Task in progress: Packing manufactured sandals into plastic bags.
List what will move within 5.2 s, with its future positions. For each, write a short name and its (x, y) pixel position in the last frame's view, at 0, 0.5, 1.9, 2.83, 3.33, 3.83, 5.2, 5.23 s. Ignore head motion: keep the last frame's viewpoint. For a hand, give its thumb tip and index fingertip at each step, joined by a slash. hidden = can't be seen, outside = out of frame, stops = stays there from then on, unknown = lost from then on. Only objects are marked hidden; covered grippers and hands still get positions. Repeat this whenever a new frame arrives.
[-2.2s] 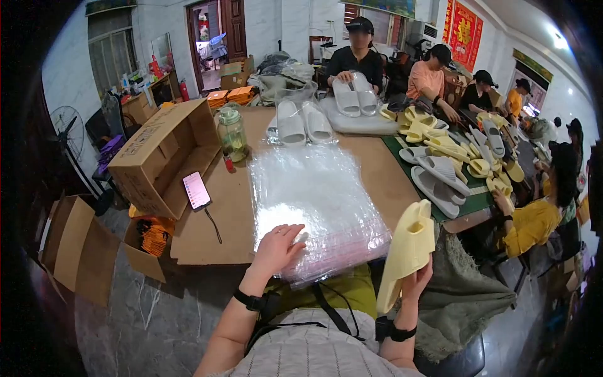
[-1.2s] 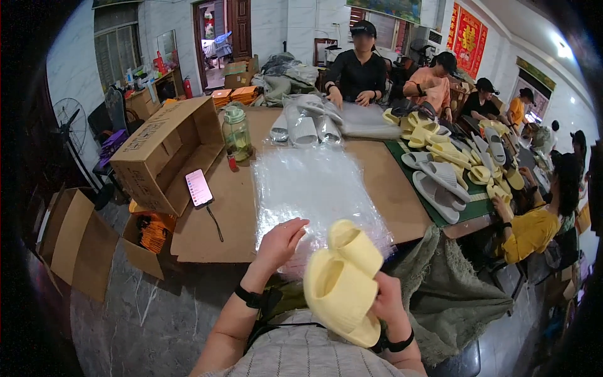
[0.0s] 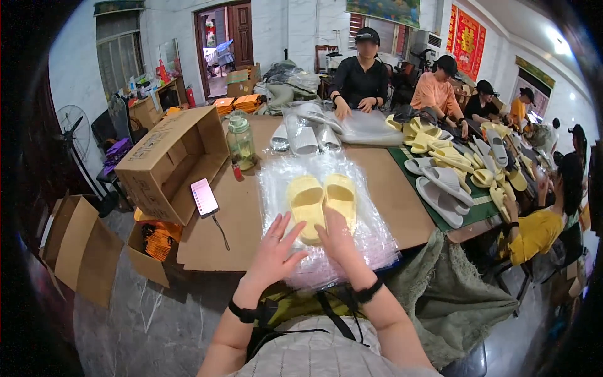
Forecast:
pair of yellow sandals: (321, 205) (321, 208) (321, 208) (321, 208) (321, 208) (315, 201) (420, 255) (431, 260)
clear plastic bag: (320, 215) (323, 218) (321, 219) (319, 217) (319, 217) (320, 213) (416, 267) (425, 273)
left hand: (303, 251)/(306, 226) (278, 266)/(290, 255) (302, 267)/(312, 248) unknown
right hand: (320, 224)/(329, 205) (398, 244)/(396, 229) (378, 238)/(385, 245) (356, 258)/(364, 241) (366, 226)/(373, 218) (313, 203)/(327, 197) (421, 265)/(423, 262) (431, 268)/(433, 265)

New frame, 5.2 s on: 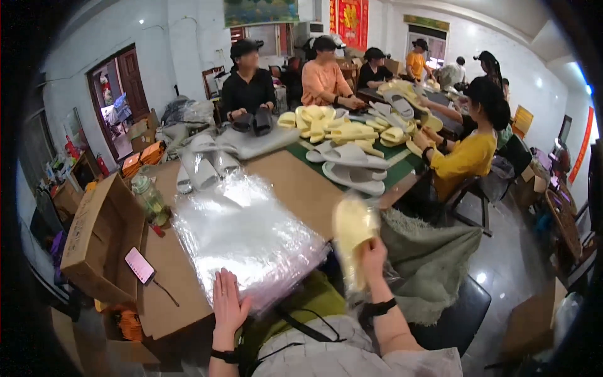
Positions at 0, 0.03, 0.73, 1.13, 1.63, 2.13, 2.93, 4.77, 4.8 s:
pair of yellow sandals: (356, 236) (370, 235) hidden hidden hidden hidden hidden hidden hidden
clear plastic bag: (358, 247) (371, 249) hidden hidden hidden hidden hidden hidden hidden
pair of light gray sandals: (356, 170) (356, 170) (356, 170) (356, 170) (339, 185) (334, 184) (244, 235) (262, 245) (263, 243)
right hand: (362, 244)/(363, 240) (374, 242)/(375, 238) (385, 254)/(386, 253) (363, 176)/(372, 162) (320, 191)/(320, 188) (329, 200)/(340, 191) (269, 230)/(267, 221) (264, 247)/(268, 240) (266, 245)/(269, 239)

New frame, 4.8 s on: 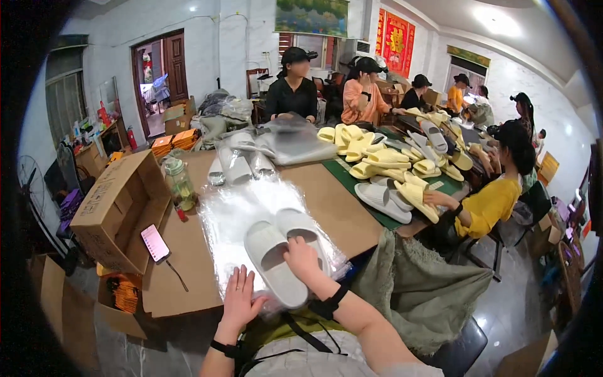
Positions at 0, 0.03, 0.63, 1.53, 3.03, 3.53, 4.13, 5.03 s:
pair of light gray sandals: (285, 250) (286, 249) (322, 247) (296, 256) (359, 258) (307, 297) (301, 283) (282, 240)
right hand: (286, 252)/(291, 246) (288, 251)/(292, 246) (333, 253)/(338, 250) (298, 261)/(308, 259) (368, 266)/(369, 259) (328, 304)/(327, 290) (304, 288)/(314, 286) (279, 249)/(288, 240)

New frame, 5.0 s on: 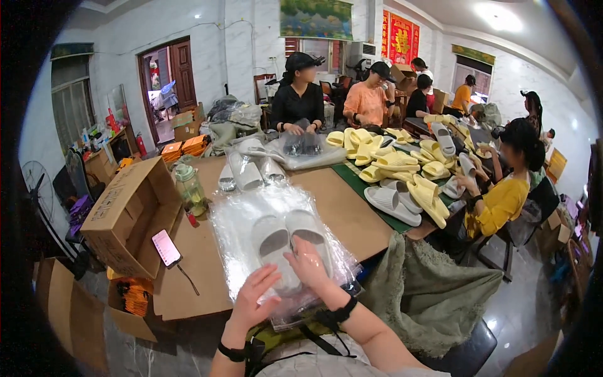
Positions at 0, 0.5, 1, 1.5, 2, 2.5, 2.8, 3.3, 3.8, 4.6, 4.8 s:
pair of light gray sandals: (290, 245) (288, 250) (286, 247) (286, 246) (286, 246) (286, 246) (286, 247) (285, 248) (287, 247) (446, 276) (421, 303)
clear plastic bag: (281, 245) (278, 250) (279, 247) (278, 246) (278, 246) (278, 246) (278, 247) (279, 247) (281, 246) (448, 275) (421, 304)
left hand: (281, 297)/(280, 277) (262, 282)/(249, 261) (266, 283)/(251, 262) (267, 284)/(251, 263) (267, 284)/(251, 263) (267, 283)/(251, 262) (266, 283)/(251, 263) (267, 284)/(251, 263) (268, 283)/(250, 262) (272, 282)/(256, 263) (267, 284)/(252, 266)
right hand: (288, 253)/(296, 244) (302, 252)/(305, 246) (286, 251)/(300, 246) (287, 252)/(300, 249) (288, 252)/(300, 249) (288, 251)/(300, 249) (288, 252)/(300, 249) (283, 252)/(298, 247) (287, 242)/(296, 244) (449, 282)/(448, 277) (443, 293)/(440, 289)

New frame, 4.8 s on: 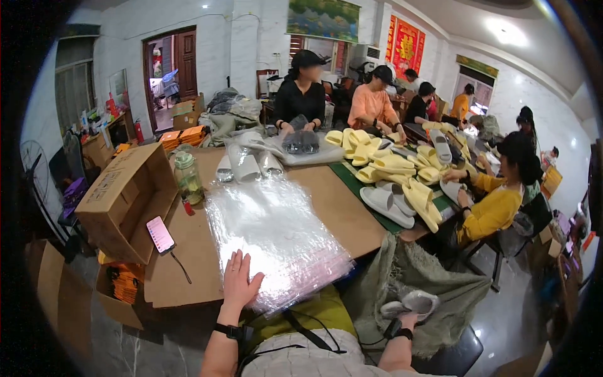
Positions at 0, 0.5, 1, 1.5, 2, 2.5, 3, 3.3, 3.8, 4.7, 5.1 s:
pair of light gray sandals: (388, 204) (388, 204) (379, 205) (338, 213) (333, 223) (342, 221) (288, 237) (287, 247) stops
right hand: (433, 297)/(431, 293) (403, 233)/(410, 225) (361, 231)/(366, 226) (323, 235)/(327, 233) (353, 228)/(361, 217) (345, 222)/(352, 225) (299, 236)/(307, 233) (285, 253)/(294, 245) stops

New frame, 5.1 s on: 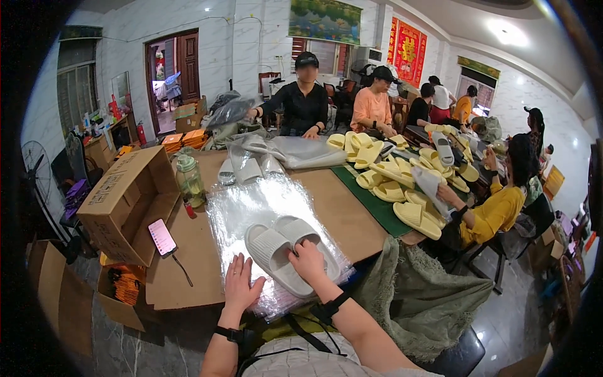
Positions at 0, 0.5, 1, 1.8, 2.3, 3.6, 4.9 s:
pair of light gray sandals: (288, 252) (288, 251) (287, 251) (287, 251) (308, 247) (348, 266) (343, 269)
left hand: (263, 279)/(248, 260) (263, 279)/(248, 260) (263, 279)/(248, 260) (262, 279)/(247, 260) (264, 280)/(249, 260) (276, 279)/(272, 266) (266, 272)/(265, 270)
right hand: (288, 253)/(297, 252) (289, 253)/(297, 252) (288, 252)/(296, 252) (289, 253)/(296, 252) (310, 252)/(318, 255) (353, 275)/(356, 267) (350, 277)/(350, 272)

